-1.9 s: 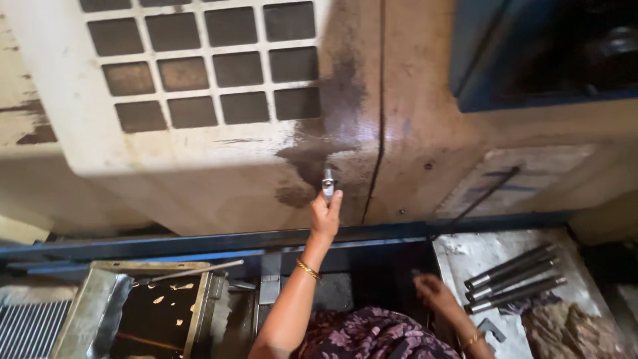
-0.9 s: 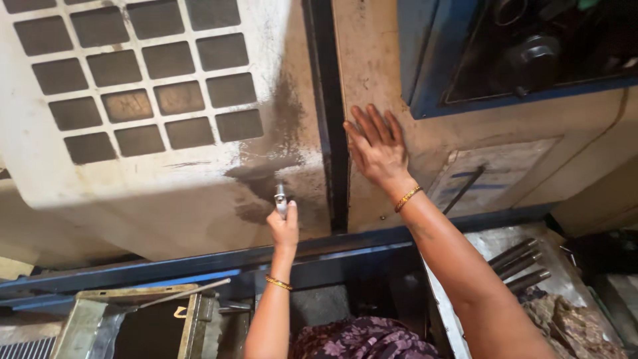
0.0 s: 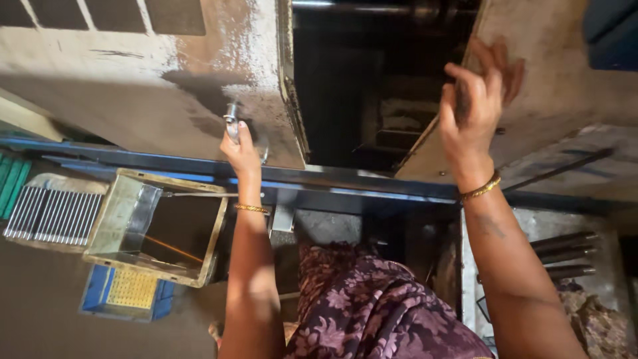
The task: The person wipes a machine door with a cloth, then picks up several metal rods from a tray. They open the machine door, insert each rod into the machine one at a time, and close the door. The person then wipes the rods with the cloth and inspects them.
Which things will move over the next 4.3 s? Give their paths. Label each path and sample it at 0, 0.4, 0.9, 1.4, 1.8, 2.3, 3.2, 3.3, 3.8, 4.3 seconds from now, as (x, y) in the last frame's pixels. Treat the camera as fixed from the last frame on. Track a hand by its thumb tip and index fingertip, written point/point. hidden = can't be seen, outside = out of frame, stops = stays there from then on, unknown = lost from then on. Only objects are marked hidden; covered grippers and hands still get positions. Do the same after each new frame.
white sliding machine door with grid window: (150, 50) (128, 49) (103, 44) (84, 22) (95, 25) (129, 56) (110, 63) (109, 60) (100, 49) (87, 16)
tan sliding machine door with blue control panel: (548, 85) (532, 92) stops
left hand: (242, 124)/(246, 131) (221, 125)/(226, 134) (199, 137)/(204, 143) (194, 135)/(197, 137) (169, 129)/(172, 140) (171, 124)/(171, 142) (156, 133)/(160, 150) (156, 134)/(160, 151) (158, 134)/(163, 149) (186, 138)/(190, 148)
right hand: (446, 88)/(443, 72) (367, 88)/(367, 68) (366, 9)/(360, 14) (334, 81)/(334, 83) (456, 175)/(474, 180) (502, 184)/(507, 181) (471, 196)/(474, 195) (469, 194)/(473, 195) (430, 197)/(428, 208) (364, 105)/(362, 102)

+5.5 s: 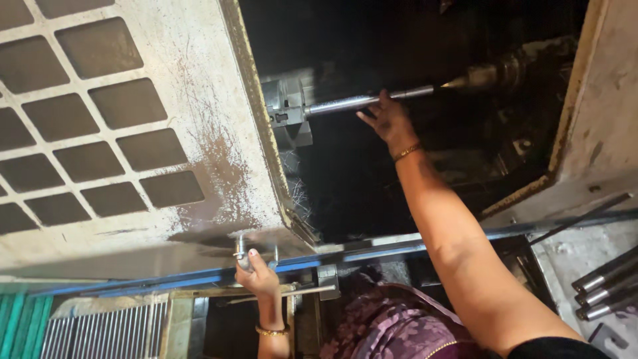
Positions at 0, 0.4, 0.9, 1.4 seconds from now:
shiny machined steel rod: (369, 101) (385, 98) stops

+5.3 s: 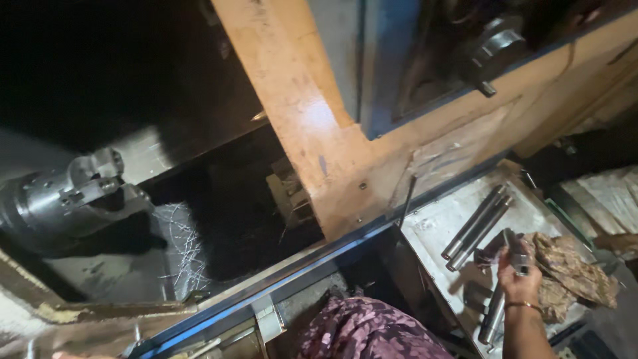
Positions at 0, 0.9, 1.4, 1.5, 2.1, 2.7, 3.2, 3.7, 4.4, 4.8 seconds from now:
white sliding machine door with grid window: (25, 314) outside outside outside outside outside outside outside outside outside
dark steel rod with bright end: (515, 251) (497, 262) (346, 271) (307, 260) (206, 150) (194, 120) (197, 123) (201, 125) (176, 158) (176, 158)
left hand: (83, 342)/(72, 349) (93, 349)/(94, 348) (131, 320)/(134, 318) (137, 316)/(143, 317) (129, 307)/(133, 303) (124, 321)/(143, 326) (118, 330)/(112, 330) (116, 332)/(127, 332) (124, 325)/(124, 317) (121, 333)/(134, 338)
right hand: (515, 245)/(511, 234) (475, 251)/(480, 247) (343, 269)/(342, 257) (315, 256)/(313, 244) (226, 144)/(229, 129) (219, 123)/(216, 117) (213, 127)/(214, 125) (215, 129)/(215, 127) (237, 143)/(232, 145) (265, 200)/(261, 194)

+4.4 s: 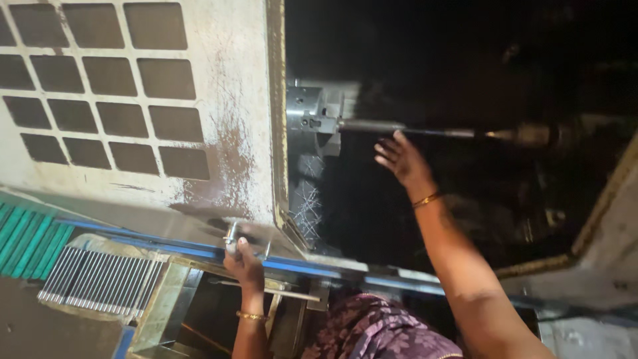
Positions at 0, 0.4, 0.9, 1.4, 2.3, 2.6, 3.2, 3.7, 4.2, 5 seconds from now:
white sliding machine door with grid window: (140, 130) (144, 143) (157, 154) (151, 141) (143, 146) (146, 148) (164, 142) (179, 140) (246, 135) (287, 134)
tan sliding machine door with blue control panel: (613, 249) (613, 249) (597, 227) (610, 227) (625, 204) (625, 206) (618, 213) stops
left hand: (242, 241)/(243, 234) (235, 245)/(240, 254) (217, 243)/(218, 259) (220, 241)/(221, 255) (220, 244)/(224, 258) (216, 240)/(219, 253) (210, 233)/(215, 246) (232, 233)/(237, 246) (285, 220)/(284, 236) (359, 231)/(358, 240)
right hand: (398, 137)/(390, 137) (407, 207)/(404, 199) (499, 186)/(510, 163) (514, 192)/(504, 184) (505, 189)/(496, 180) (491, 192)/(483, 184) outside outside (486, 325)/(504, 305) outside

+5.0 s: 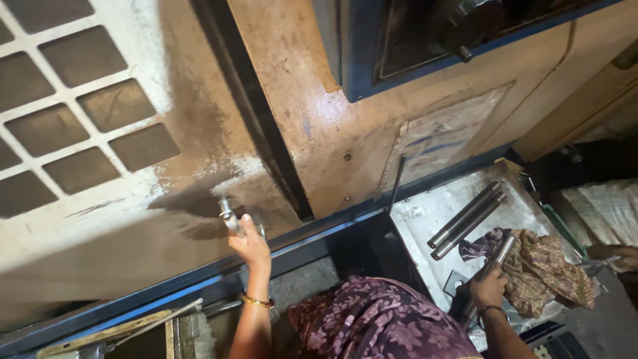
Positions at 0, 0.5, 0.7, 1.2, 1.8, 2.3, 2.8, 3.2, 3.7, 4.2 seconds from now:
white sliding machine door with grid window: (115, 160) (133, 148) (128, 151) (133, 160) (137, 164) (151, 190) (181, 116) stops
shiny machined steel rod: (488, 277) (485, 282) (485, 282) (488, 277) (482, 274) (473, 297) (422, 340) outside (347, 357) outside
left hand: (245, 217)/(249, 225) (263, 212)/(267, 219) (263, 211)/(267, 218) (270, 214)/(274, 227) (274, 218)/(275, 234) (284, 220)/(285, 218) (309, 276)/(287, 263) (353, 352)/(349, 353) (353, 343)/(348, 342) (353, 347)/(349, 347)
right hand: (471, 276)/(502, 255) (470, 275)/(501, 256) (469, 278)/(501, 256) (474, 271)/(504, 252) (471, 273)/(498, 257) (474, 283)/(486, 271) (433, 311)/(438, 297) (348, 313)/(358, 291) (478, 291)/(495, 279) (559, 289)/(579, 293)

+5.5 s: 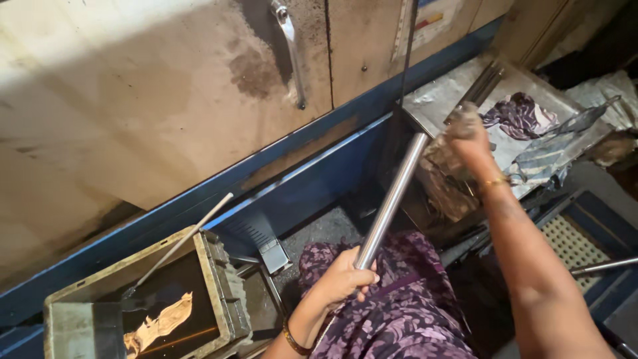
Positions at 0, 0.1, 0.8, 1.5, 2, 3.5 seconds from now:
shiny machined steel rod: (389, 207) (388, 198) (422, 183) (450, 143) (323, 211) (311, 246)
beige patterned cloth: (454, 160) (445, 165) (413, 179) (393, 212) (391, 239) (508, 138)
grey-blue striped cloth: (553, 150) (553, 150) (553, 150) (553, 150) (553, 150) (572, 156)
left hand: (378, 277)/(373, 267) (377, 274)/(371, 263) (318, 206)/(354, 193) (373, 214)/(378, 193) (367, 229)/(359, 206) (311, 230)/(313, 240)
right hand: (449, 136)/(454, 115) (453, 156)/(443, 145) (448, 150)/(447, 131) (381, 213)/(395, 196) (372, 255)/(373, 231) (528, 165)/(553, 171)

